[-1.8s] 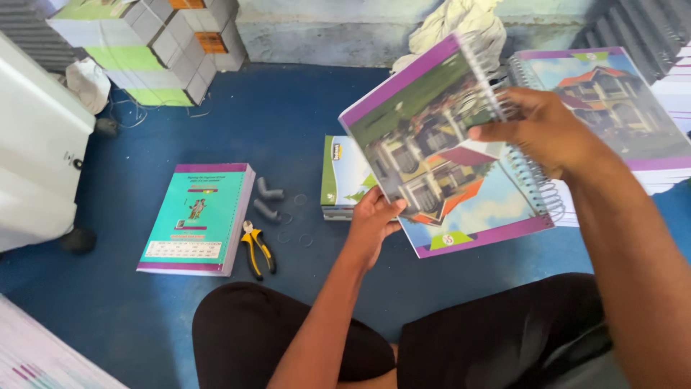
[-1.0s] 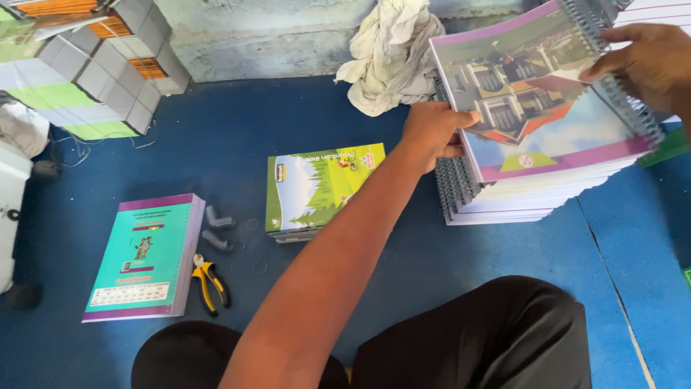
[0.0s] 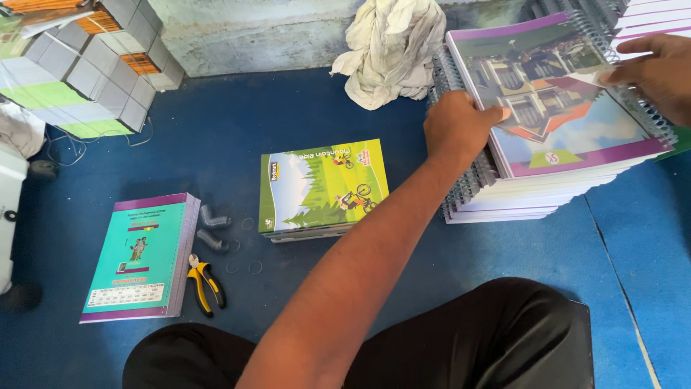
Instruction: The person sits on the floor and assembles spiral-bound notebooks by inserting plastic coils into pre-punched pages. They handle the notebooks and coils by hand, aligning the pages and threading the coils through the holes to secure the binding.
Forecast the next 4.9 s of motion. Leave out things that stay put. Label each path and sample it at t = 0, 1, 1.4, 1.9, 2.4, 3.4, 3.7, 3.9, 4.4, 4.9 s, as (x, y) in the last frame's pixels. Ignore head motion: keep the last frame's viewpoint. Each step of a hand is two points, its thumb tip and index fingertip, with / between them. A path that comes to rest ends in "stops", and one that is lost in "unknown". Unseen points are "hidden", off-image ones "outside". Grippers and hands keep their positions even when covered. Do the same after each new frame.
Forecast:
spiral-bound notebook with house cover: (555, 97) (542, 95) (539, 95) (540, 95) (540, 95) hidden hidden hidden hidden hidden
left hand: (508, 112)/(486, 120) (501, 122)/(455, 101) (492, 130)/(442, 104) (344, 206)/(340, 181) (235, 276)/(251, 252) (163, 262)/(154, 251) (169, 277)/(147, 270) (170, 274)/(147, 263) (166, 275)/(147, 263) (160, 277)/(146, 265)
right hand: (604, 78)/(623, 49) (606, 86)/(605, 113) (597, 89)/(650, 96) (439, 141)/(452, 125) (314, 263)/(317, 255) (306, 270)/(306, 258) (309, 272)/(308, 260) (309, 273)/(309, 261) stops

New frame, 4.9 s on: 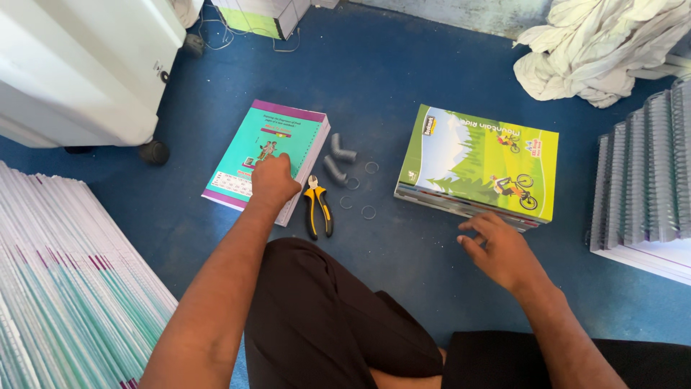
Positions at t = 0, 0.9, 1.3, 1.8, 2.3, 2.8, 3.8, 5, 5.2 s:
teal unbound punched notebook: (266, 158) (266, 158) (266, 158) (266, 158) (268, 158) (272, 154) (340, 132) (541, 139) (544, 148)
left hand: (292, 183)/(284, 168) (297, 188)/(283, 170) (296, 186)/(278, 170) (289, 179)/(271, 143) (289, 182)/(266, 135) (228, 165)/(219, 166) (280, 162)/(277, 147) (463, 140)/(463, 110) (469, 136)/(456, 98)
right hand: (461, 241)/(463, 229) (453, 235)/(453, 224) (357, 190)/(353, 193) (299, 159)/(300, 171) (289, 157)/(288, 164) (284, 159)/(285, 162) (396, 135)/(379, 143) (593, 172)/(606, 140) (616, 160)/(636, 128)

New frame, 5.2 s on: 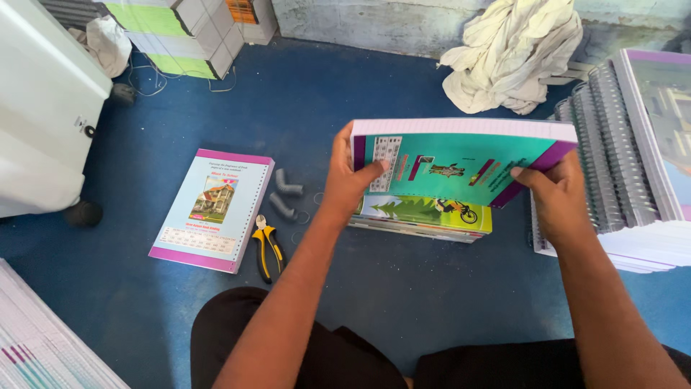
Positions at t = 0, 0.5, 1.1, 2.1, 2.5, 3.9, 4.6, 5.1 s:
teal unbound punched notebook: (459, 164) (453, 163) (455, 165) (453, 164) (453, 163) (436, 234) (430, 225) (425, 191)
left hand: (384, 164)/(369, 129) (373, 158)/(359, 129) (382, 163)/(372, 137) (382, 157)/(374, 142) (382, 159)/(376, 144) (404, 196)/(427, 220) (388, 209)/(411, 197) (369, 197)/(392, 180)
right hand: (514, 173)/(525, 142) (510, 183)/(509, 156) (508, 183)/(513, 158) (504, 189)/(501, 164) (552, 151)/(573, 105) (509, 197)/(451, 170) (491, 199)/(440, 187) (495, 101)/(450, 141)

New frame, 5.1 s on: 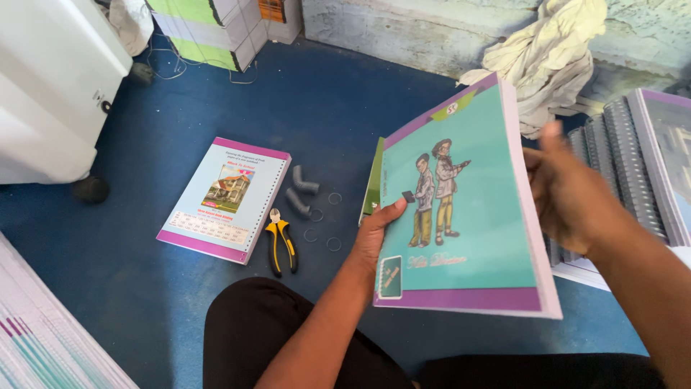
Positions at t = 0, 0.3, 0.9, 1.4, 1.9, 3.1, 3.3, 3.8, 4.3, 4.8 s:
teal unbound punched notebook: (456, 205) (464, 194) (490, 166) (478, 180) (479, 187) (488, 188) (486, 187) (471, 193) (456, 198) (449, 203)
left hand: (405, 205)/(424, 190) (414, 201)/(416, 180) (390, 199)/(382, 193) (415, 185)/(402, 166) (411, 190)/(403, 171) (411, 188)/(401, 169) (410, 187)/(401, 169) (408, 180)/(405, 168) (403, 183)/(394, 179) (400, 189)/(384, 185)
right hand: (544, 126)/(486, 159) (491, 170)/(493, 168) (507, 166)/(499, 135) (500, 175)/(490, 145) (525, 194)/(533, 158) (533, 206)/(544, 186) (532, 206)/(538, 188) (534, 199)/(532, 187) (514, 199)/(510, 198) (501, 205)/(502, 204)

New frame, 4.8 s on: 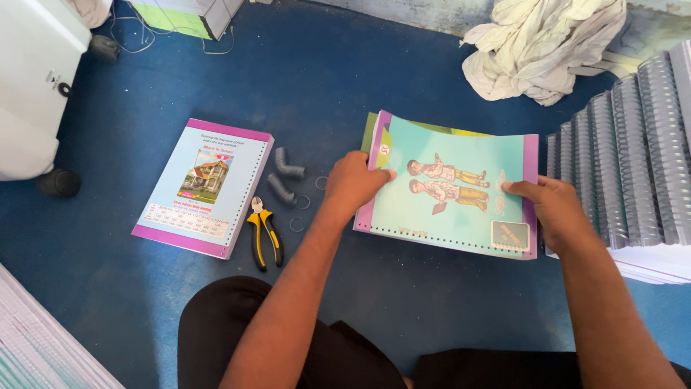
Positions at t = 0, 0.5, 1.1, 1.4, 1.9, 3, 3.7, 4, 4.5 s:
gray plastic binding coil: (281, 189) (281, 189) (281, 189) (281, 189) (282, 197) (313, 225) (415, 271) (461, 294) (417, 248)
left hand: (393, 175)/(376, 169) (393, 181)/(372, 150) (393, 185)/(386, 166) (391, 182)/(385, 164) (279, 200)/(283, 183) (331, 232)/(318, 206) (424, 295)/(403, 259) (446, 309)/(418, 296) (383, 239)/(389, 240)
right hand: (508, 189)/(508, 186) (501, 193)/(523, 179) (478, 193)/(490, 175) (450, 205)/(457, 201) (457, 199)/(469, 186) (463, 227)/(468, 212) (470, 251)/(452, 249) (508, 239)/(512, 268) (525, 212)/(530, 225)

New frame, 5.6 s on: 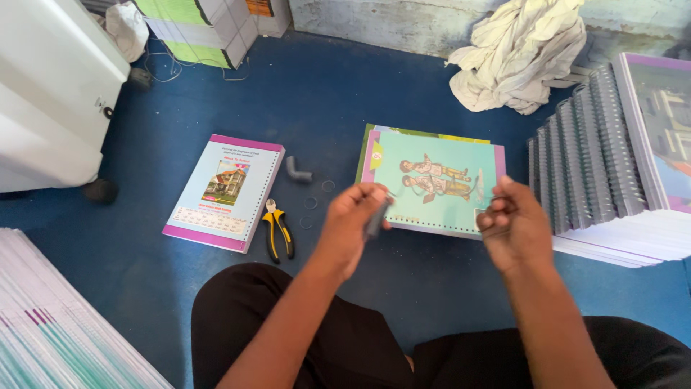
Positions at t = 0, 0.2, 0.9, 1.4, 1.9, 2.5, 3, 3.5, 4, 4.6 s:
gray plastic binding coil: (408, 202) (427, 218) (411, 211) (417, 219) (430, 217) (422, 201) (406, 175) (395, 180) (433, 206) (421, 200)
left hand: (380, 194)/(386, 194) (415, 223)/(419, 223) (408, 226)/(409, 219) (418, 239)/(418, 227) (417, 228)/(411, 212) (363, 211)/(374, 209) (276, 167)/(284, 173) (230, 172)/(241, 170) (404, 227)/(407, 226) (409, 219)/(413, 211)
right hand: (506, 180)/(504, 194) (466, 194)/(463, 205) (428, 221)/(423, 221) (431, 222)/(427, 209) (467, 204)/(463, 207) (516, 189)/(508, 194) (548, 185)/(543, 191) (569, 184)/(566, 188) (477, 196)/(473, 201) (463, 207)/(468, 199)

